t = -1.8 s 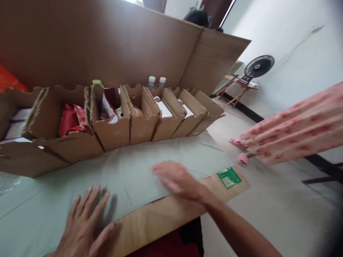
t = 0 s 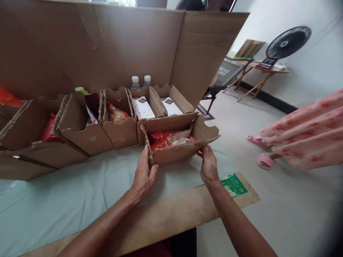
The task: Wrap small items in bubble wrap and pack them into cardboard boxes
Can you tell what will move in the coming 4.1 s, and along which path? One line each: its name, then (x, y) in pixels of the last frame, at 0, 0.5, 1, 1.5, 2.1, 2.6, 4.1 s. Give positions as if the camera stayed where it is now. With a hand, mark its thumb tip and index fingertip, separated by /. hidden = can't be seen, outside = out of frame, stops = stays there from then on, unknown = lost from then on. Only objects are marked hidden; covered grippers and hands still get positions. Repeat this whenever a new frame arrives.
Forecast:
cardboard file box with red and pink snack packets: (178, 140) (177, 139) (183, 132) stops
bubble wrap strip: outside outside outside outside outside (12, 226) (15, 210)
left hand: (156, 165)/(151, 146) (153, 161)/(151, 145) (150, 203)/(151, 180) (58, 228)/(72, 212) outside outside outside
right hand: (204, 146)/(198, 142) (200, 144)/(193, 141) (187, 172)/(190, 162) (114, 223)/(106, 221) (108, 217)/(105, 217) (42, 238)/(32, 232) outside

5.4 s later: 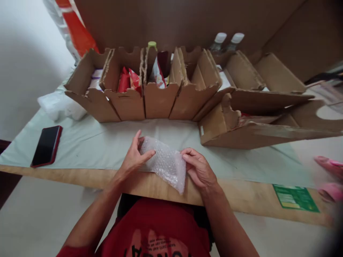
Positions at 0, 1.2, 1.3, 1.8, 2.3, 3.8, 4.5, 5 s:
bubble wrap strip: (164, 163) (181, 163) (178, 160) (181, 165) (207, 161) (187, 169) (183, 158) (183, 160)
left hand: (155, 151)/(144, 132) (162, 164)/(171, 160) (163, 167)/(171, 163) (151, 160)/(148, 155) (157, 146)/(159, 141) (168, 142)/(174, 129) (167, 172)/(169, 158) (170, 179)/(176, 169)
right hand: (181, 154)/(181, 156) (186, 165)/(180, 156) (173, 166)/(168, 157) (197, 157)/(196, 151) (226, 171)/(222, 170) (191, 186)/(190, 168) (200, 184)/(195, 176) (184, 175)/(176, 171)

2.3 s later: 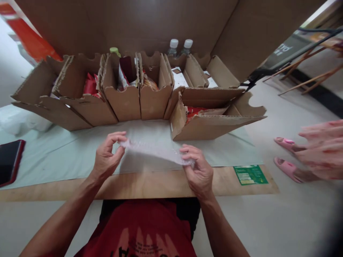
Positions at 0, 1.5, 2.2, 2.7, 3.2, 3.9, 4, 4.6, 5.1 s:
cardboard file box with red and pink snack packets: (213, 116) (213, 116) (213, 116) (213, 116) (213, 116) (213, 116) (213, 116) (213, 116) (212, 136)
bubble wrap strip: (154, 151) (152, 163) (148, 154) (147, 156) (146, 155) (148, 155) (146, 160) (204, 160) (235, 102)
left hand: (123, 146)/(125, 141) (140, 141)/(144, 128) (140, 169)/(141, 156) (141, 175)/(146, 165) (141, 168)/(142, 158) (139, 165)/(140, 160) (144, 165)/(146, 162) (180, 145)/(186, 123) (189, 132)/(201, 130)
right hand: (184, 159)/(180, 159) (161, 179)/(160, 162) (166, 175)/(162, 168) (154, 169)/(148, 167) (154, 166)/(149, 162) (154, 159)/(150, 154) (152, 165)/(149, 161) (213, 159)/(208, 157) (252, 95)/(239, 98)

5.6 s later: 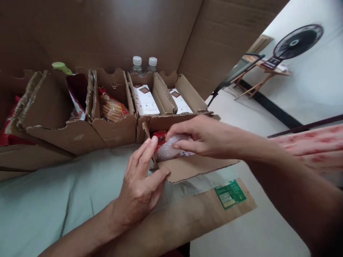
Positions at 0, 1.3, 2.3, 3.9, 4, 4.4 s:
cardboard file box with red and pink snack packets: (188, 151) (170, 149) (117, 161) (225, 163) (220, 151) (217, 139)
bubble wrap strip: (173, 148) (150, 166) (75, 198) (223, 178) (221, 163) (218, 151)
left hand: (158, 172)/(170, 172) (138, 193)/(130, 166) (62, 228)/(62, 185) (194, 196)/(194, 168) (194, 189)/(197, 164) (146, 188)/(152, 176)
right hand: (176, 141)/(169, 147) (190, 166)/(190, 157) (151, 192)/(151, 173) (226, 182)/(211, 168) (236, 169)/(218, 157) (210, 168)/(215, 159)

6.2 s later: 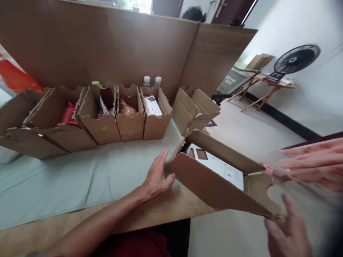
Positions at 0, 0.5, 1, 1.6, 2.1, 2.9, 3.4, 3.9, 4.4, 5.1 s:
cardboard file box with white carton: (217, 175) (157, 143) (151, 135) stops
bubble wrap strip: outside outside outside outside outside (41, 185) (91, 194) (120, 183) (122, 182) (121, 191)
left hand: (171, 175)/(168, 151) (129, 165)/(128, 153) (115, 182)/(119, 168) outside outside (22, 203)/(23, 195) (32, 209)/(38, 212) (74, 194)/(77, 180) (103, 195)/(107, 179) (70, 188)/(68, 185)
right hand: (255, 207)/(267, 188) (169, 157)/(172, 150) (154, 180)/(155, 172) (108, 189)/(105, 184) (106, 188)/(104, 184) (49, 193)/(54, 187) (117, 180)/(119, 175) (151, 175)/(150, 166) (163, 182)/(163, 175) (152, 188)/(157, 178)

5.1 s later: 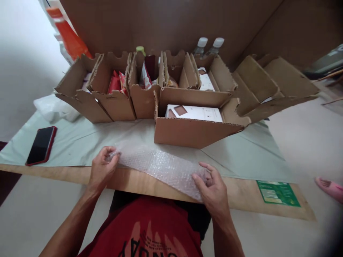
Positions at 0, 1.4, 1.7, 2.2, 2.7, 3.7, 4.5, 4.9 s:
bubble wrap strip: (158, 166) (139, 147) (137, 149) (137, 151) (137, 152) (141, 165) (176, 101) (167, 104)
left hand: (119, 152)/(116, 149) (129, 167)/(128, 153) (128, 172)/(131, 162) (130, 173)/(131, 163) (131, 168)/(131, 157) (140, 172)/(144, 165) (143, 161)/(147, 158) (144, 162)/(148, 159)
right hand: (193, 172)/(196, 164) (148, 177)/(140, 172) (145, 170)/(142, 167) (145, 170)/(141, 167) (145, 168)/(141, 162) (147, 173)/(148, 159) (185, 88)/(187, 92) (164, 99)/(165, 98)

